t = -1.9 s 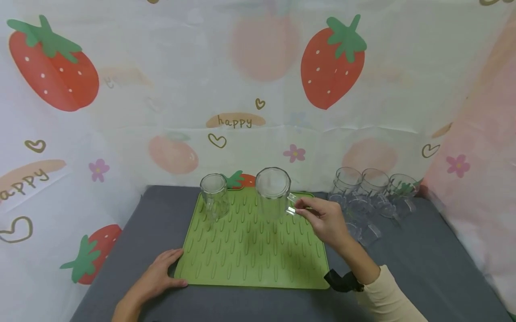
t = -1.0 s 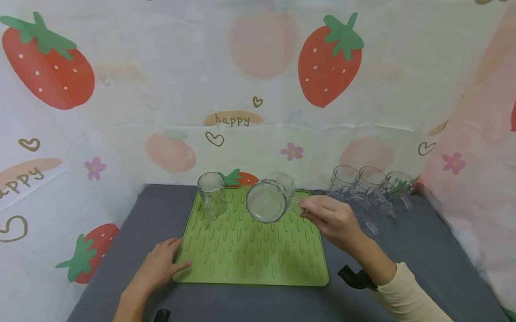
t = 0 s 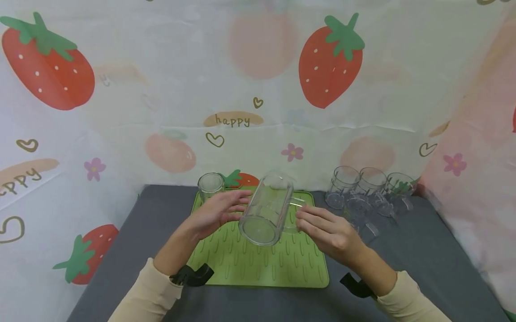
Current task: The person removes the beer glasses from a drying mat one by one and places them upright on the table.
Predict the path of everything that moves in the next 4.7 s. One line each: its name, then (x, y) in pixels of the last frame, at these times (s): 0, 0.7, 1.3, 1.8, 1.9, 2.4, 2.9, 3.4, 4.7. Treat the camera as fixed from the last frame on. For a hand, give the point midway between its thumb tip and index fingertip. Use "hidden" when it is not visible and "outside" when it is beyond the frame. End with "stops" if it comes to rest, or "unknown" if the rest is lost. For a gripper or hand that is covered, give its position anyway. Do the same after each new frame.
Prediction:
clear beer mug with handle: (267, 208) (265, 213) (259, 209) (263, 216) (264, 216) (266, 219) (267, 220) (271, 220) (335, 186)
left hand: (245, 189) (258, 198) (251, 198) (254, 200) (255, 202) (258, 210) (258, 211) (261, 212) (207, 231)
right hand: (293, 219) (291, 224) (287, 220) (295, 204) (296, 201) (290, 208) (291, 210) (296, 210) (355, 191)

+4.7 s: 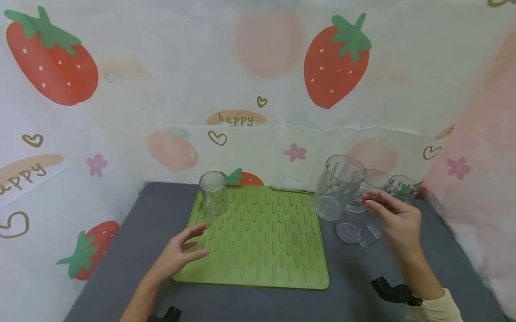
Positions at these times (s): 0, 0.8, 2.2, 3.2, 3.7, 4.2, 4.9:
clear beer mug with handle: (338, 187) (377, 186) (412, 206) (387, 222) stops
left hand: (208, 230) (187, 243) (186, 259) stops
right hand: (358, 193) (393, 197) (422, 220) (393, 232) (392, 232) (403, 226) (316, 213)

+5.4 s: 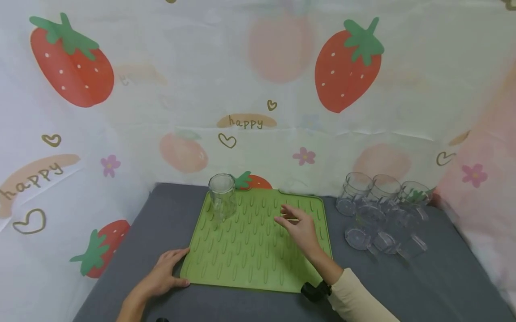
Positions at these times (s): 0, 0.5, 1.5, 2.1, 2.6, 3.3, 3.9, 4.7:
clear beer mug with handle: (223, 196) (223, 196) (223, 196) (222, 194) (227, 196) (238, 199) (250, 195) (276, 192)
right hand: (274, 208) (238, 208) (213, 209) (216, 209) (228, 204) (246, 204) (260, 200) (290, 200)

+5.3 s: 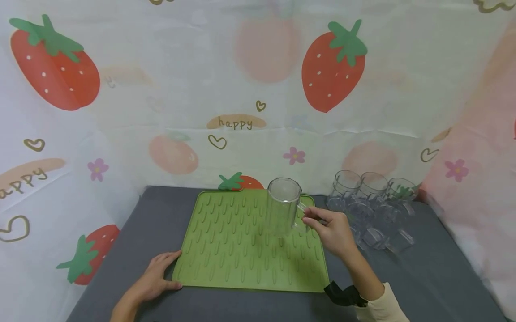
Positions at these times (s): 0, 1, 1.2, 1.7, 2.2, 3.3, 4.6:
clear beer mug with handle: (282, 207) (283, 205) (285, 201) (285, 205) (278, 213) (272, 217) (265, 219)
left hand: (186, 261) (185, 262) (184, 263) (186, 260) (202, 224) (254, 200) (260, 209)
right hand: (298, 211) (299, 214) (300, 213) (305, 218) (300, 221) (292, 230) (286, 233)

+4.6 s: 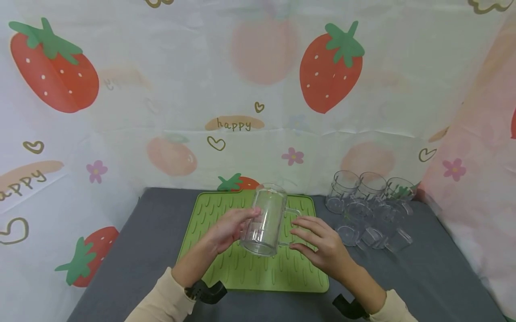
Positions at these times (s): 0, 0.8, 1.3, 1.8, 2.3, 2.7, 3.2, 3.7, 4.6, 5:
clear beer mug with handle: (264, 220) (265, 225) (268, 228) (271, 229) (272, 229) (272, 229) (280, 230) (320, 203) (396, 186) (423, 190)
left hand: (259, 210) (258, 211) (261, 217) (261, 221) (263, 222) (263, 221) (264, 221) (242, 222) (200, 234) (193, 238)
right hand: (285, 234) (295, 217) (295, 214) (292, 219) (293, 219) (293, 219) (302, 217) (341, 202) (411, 199) (436, 203)

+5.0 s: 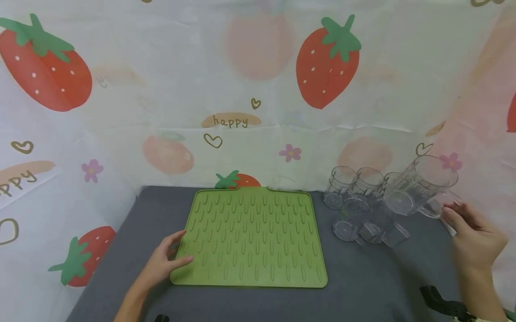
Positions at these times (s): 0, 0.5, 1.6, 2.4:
clear beer mug with handle: (420, 185) (442, 195) (418, 227) (411, 229)
left hand: (191, 236) (188, 245) (187, 259) (188, 258)
right hand: (433, 198) (451, 211) (425, 237) (413, 239)

